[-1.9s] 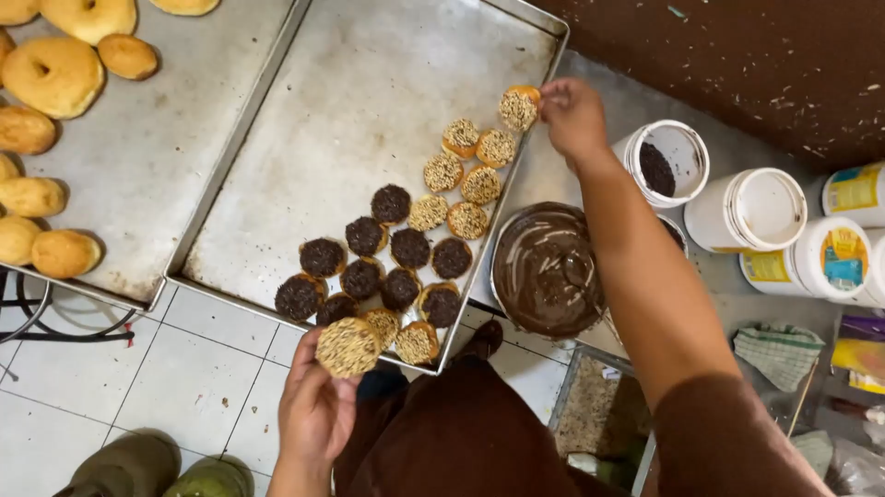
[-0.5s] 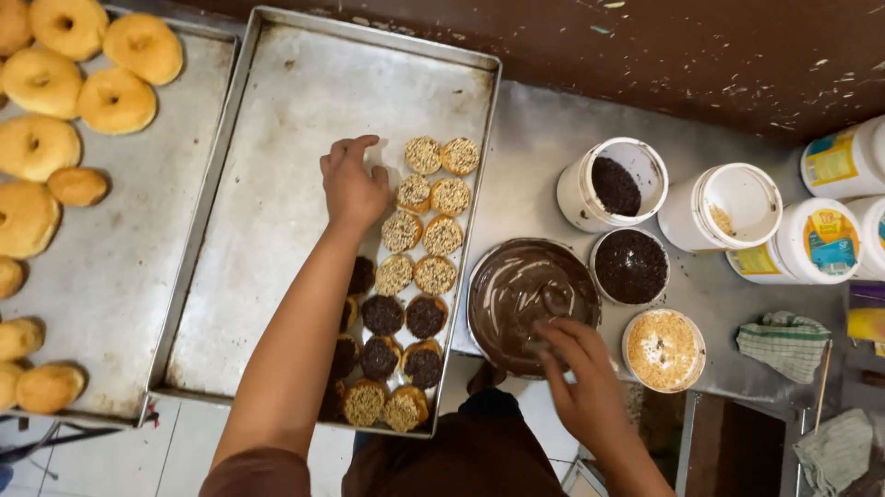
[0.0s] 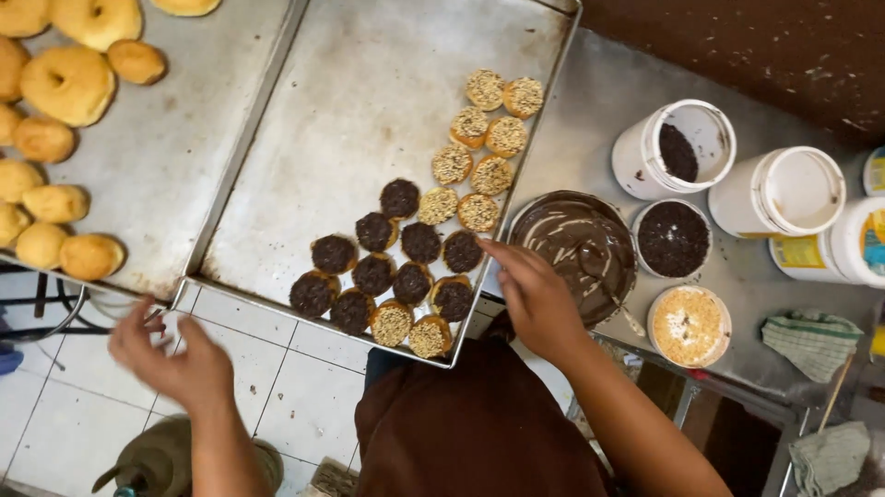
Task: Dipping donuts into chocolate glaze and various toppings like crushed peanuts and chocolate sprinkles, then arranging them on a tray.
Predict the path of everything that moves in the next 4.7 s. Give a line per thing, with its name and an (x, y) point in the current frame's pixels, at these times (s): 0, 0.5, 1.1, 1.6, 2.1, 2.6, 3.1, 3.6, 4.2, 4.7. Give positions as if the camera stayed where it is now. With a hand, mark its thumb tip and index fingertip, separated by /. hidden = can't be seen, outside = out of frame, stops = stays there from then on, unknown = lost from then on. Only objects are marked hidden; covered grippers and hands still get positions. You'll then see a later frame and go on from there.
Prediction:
green striped cloth: (810, 342) (810, 342) (800, 334) (815, 469) (787, 452) (744, 422) (845, 398) (800, 330) stops
left hand: (180, 324)/(147, 297) (277, 356)/(255, 333) (366, 335)/(351, 307) (808, 460)/(813, 440) (785, 457)/(852, 460) (767, 431)/(773, 419) (780, 452)/(799, 418) (636, 440)/(647, 419) (678, 428)/(680, 403) (668, 284)/(675, 275)
right hand: (502, 274)/(483, 242) (431, 337)/(412, 323) (794, 350)/(866, 356) outside (820, 458)/(850, 439) (755, 428)/(784, 417) outside (860, 292)/outside (877, 266)/outside (716, 361)/(720, 353)

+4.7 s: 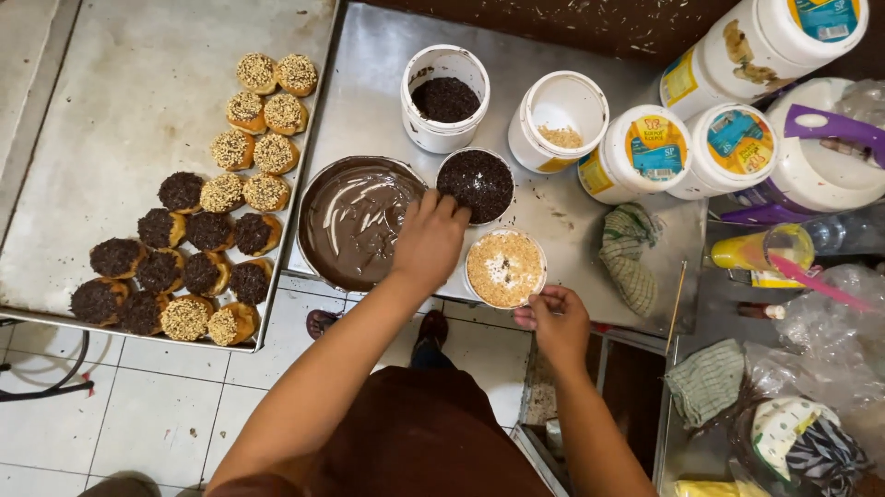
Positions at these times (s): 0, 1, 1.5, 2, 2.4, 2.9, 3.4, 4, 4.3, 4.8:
white lid with yellow and blue label: (505, 268) (577, 71) (586, 76) (593, 85) (591, 91) (596, 90) (584, 45) stops
white tub of dark cookie crumbs: (629, 157) (629, 157) (629, 157) (629, 157) (629, 157) (629, 157) (621, 152) (583, 179) (566, 220) (545, 239)
white lid with yellow and blue label: (653, 148) (653, 148) (653, 148) (653, 148) (653, 148) (653, 148) (651, 131) (612, 166) (599, 206) (605, 220)
left hand: (456, 227)/(464, 217) (540, 67)/(537, 54) (552, 78)/(548, 37) (531, 110)/(543, 81) (530, 109)/(547, 86) (529, 112)/(547, 91) (563, 159)/(586, 142) (505, 241)/(497, 232) (503, 200)/(501, 175) (529, 228)/(512, 222)
right hand: (533, 298)/(543, 290) (631, 89)/(636, 64) (622, 80)/(625, 50) (622, 90)/(618, 66) (620, 115)/(622, 96) (621, 123)/(615, 107) (609, 123)/(640, 78) (579, 219)/(601, 119) (567, 262)/(582, 161) (554, 283)/(607, 172)

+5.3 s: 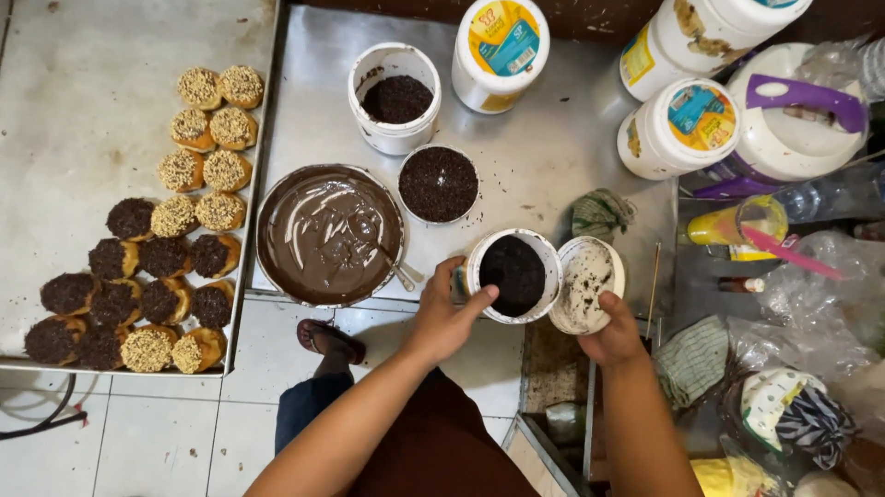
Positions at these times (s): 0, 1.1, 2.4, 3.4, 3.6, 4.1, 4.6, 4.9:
green striped cloth: (600, 221) (600, 221) (600, 221) (600, 221) (600, 221) (617, 229) (605, 401) (600, 387)
white tub of dark cookie crumbs: (509, 276) (524, 296) (500, 289) (503, 289) (502, 285) (510, 267) stops
white lid with yellow and blue label: (586, 286) (521, 193) stops
left hand: (499, 287)/(462, 262) (494, 340)/(453, 253) (462, 308)/(437, 266) (479, 316)/(450, 268) (478, 313)/(443, 266) (483, 277)/(452, 247) (557, 411)/(571, 388) (484, 395)/(503, 362)
right hand: (604, 293)/(580, 257) (574, 336)/(575, 255) (574, 262)/(585, 231) (578, 317)/(580, 286) (576, 317)/(576, 286) (607, 269)/(619, 237) (635, 409)/(622, 393) (643, 424)/(614, 409)

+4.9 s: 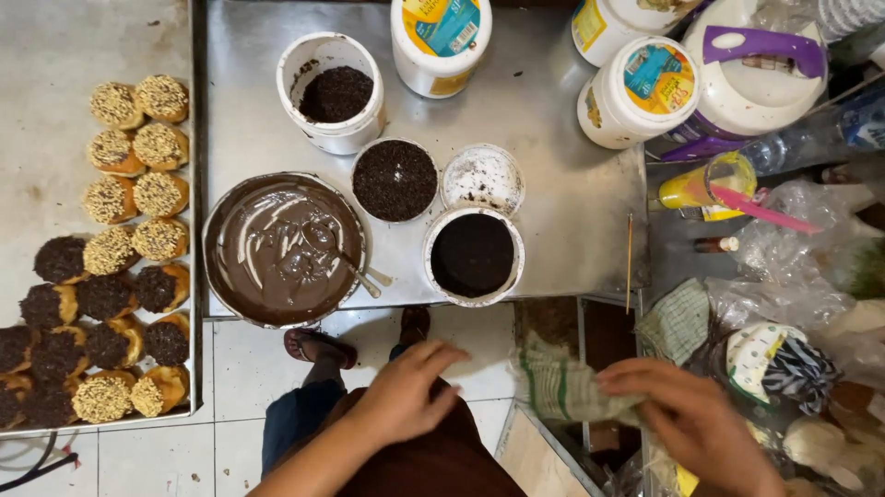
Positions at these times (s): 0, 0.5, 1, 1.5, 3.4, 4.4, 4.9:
green striped cloth: (567, 387) (513, 391) (575, 207) hidden (576, 229) stops
golden-brown mini donut: hidden hidden outside outside (284, 289) (267, 272) (276, 272)
golden mini donut: hidden hidden outside outside outside outside (29, 393)
left hand: (462, 394)/(478, 358) (500, 402)/(494, 395) (359, 423)/(357, 400) outside outside outside outside
right hand: (625, 406)/(594, 395) (502, 417)/(494, 355) (569, 245)/(571, 210) (186, 343)/(149, 315) (253, 320)/(244, 278) (240, 292)/(240, 265) (252, 292)/(249, 266)

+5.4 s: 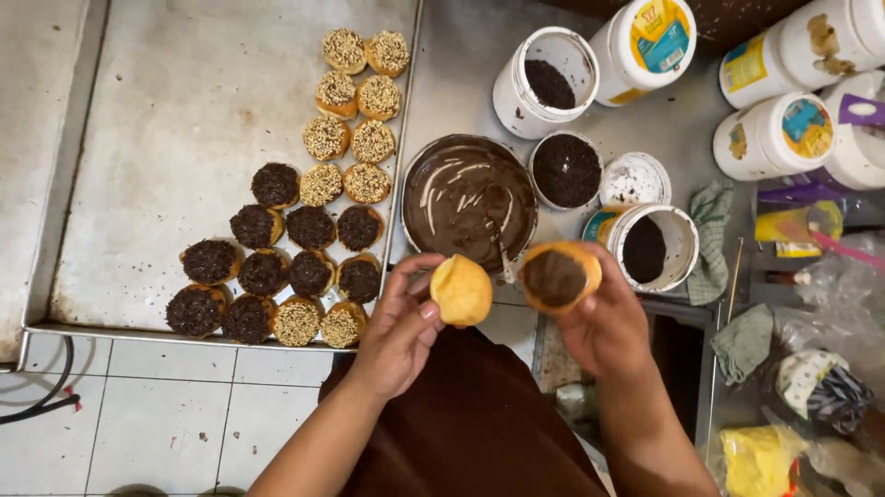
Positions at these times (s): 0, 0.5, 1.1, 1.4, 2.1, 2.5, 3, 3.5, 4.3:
golden-brown mini donut: (559, 276) (514, 310) (489, 287) (501, 306) (559, 300) (637, 278) (652, 235) (693, 242) (438, 176)
golden mini donut: (460, 290) (466, 303) (452, 297) (429, 279) (534, 292) (537, 339) (527, 334) (498, 335) (309, 371)
left hand: (428, 309)/(434, 256) (458, 331)/(452, 280) (451, 318)/(449, 277) (418, 298)/(419, 254) (518, 339)/(540, 293) (513, 374)/(541, 337) (501, 362)/(521, 325) (482, 364)/(499, 326) (319, 394)/(321, 354)
right hand: (575, 300)/(571, 246) (524, 323)/(517, 309) (504, 317)/(491, 299) (518, 326)/(505, 312) (564, 323)/(573, 283) (647, 301)/(662, 269) (658, 253)/(655, 222) (702, 247)/(704, 227) (466, 181)/(447, 168)

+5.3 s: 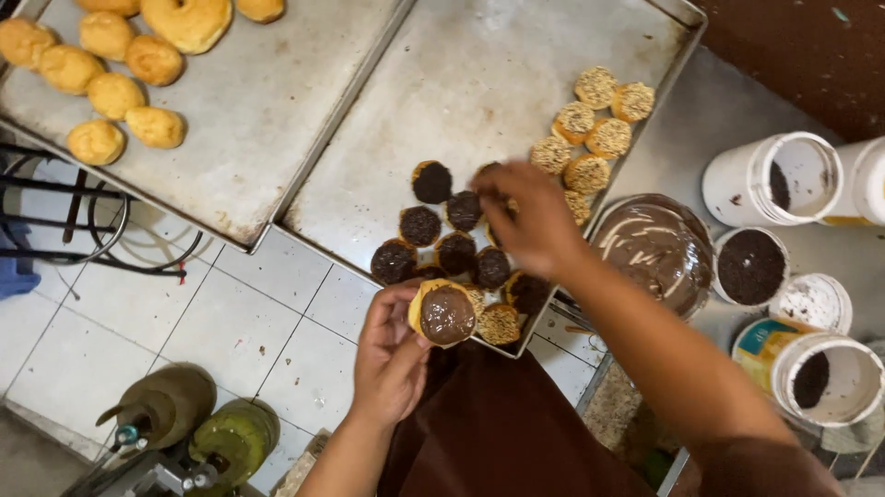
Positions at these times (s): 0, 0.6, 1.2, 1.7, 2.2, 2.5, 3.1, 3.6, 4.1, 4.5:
golden mini donut: (442, 312) (730, 367) (810, 372) outside (582, 173) (463, 150) stops
plain golden mini donut: (156, 127) (156, 127) (156, 127) (156, 127) (156, 127) (156, 127) (156, 127) (164, 112) (683, 240) (657, 287)
plain golden mini donut: (95, 141) (95, 141) (95, 141) (95, 141) (95, 141) (95, 141) (95, 141) (89, 139) (211, 188) (340, 238)
left hand: (432, 339)/(417, 300) (684, 386)/(676, 348) (662, 393)/(669, 373) (596, 366)/(602, 347) (488, 349)/(489, 329) (421, 344)/(422, 325) (244, 261)/(231, 235) (103, 157)/(34, 110) (148, 197)/(158, 188) (380, 265)/(357, 199)
right hand: (484, 201)/(473, 189) (754, 401)/(770, 358) (815, 387)/(812, 368) outside (605, 159)/(596, 151) (490, 121)/(478, 121) (269, 112)/(255, 100) (173, 136)/(158, 83) (682, 259)/(707, 235) (649, 301)/(660, 273)

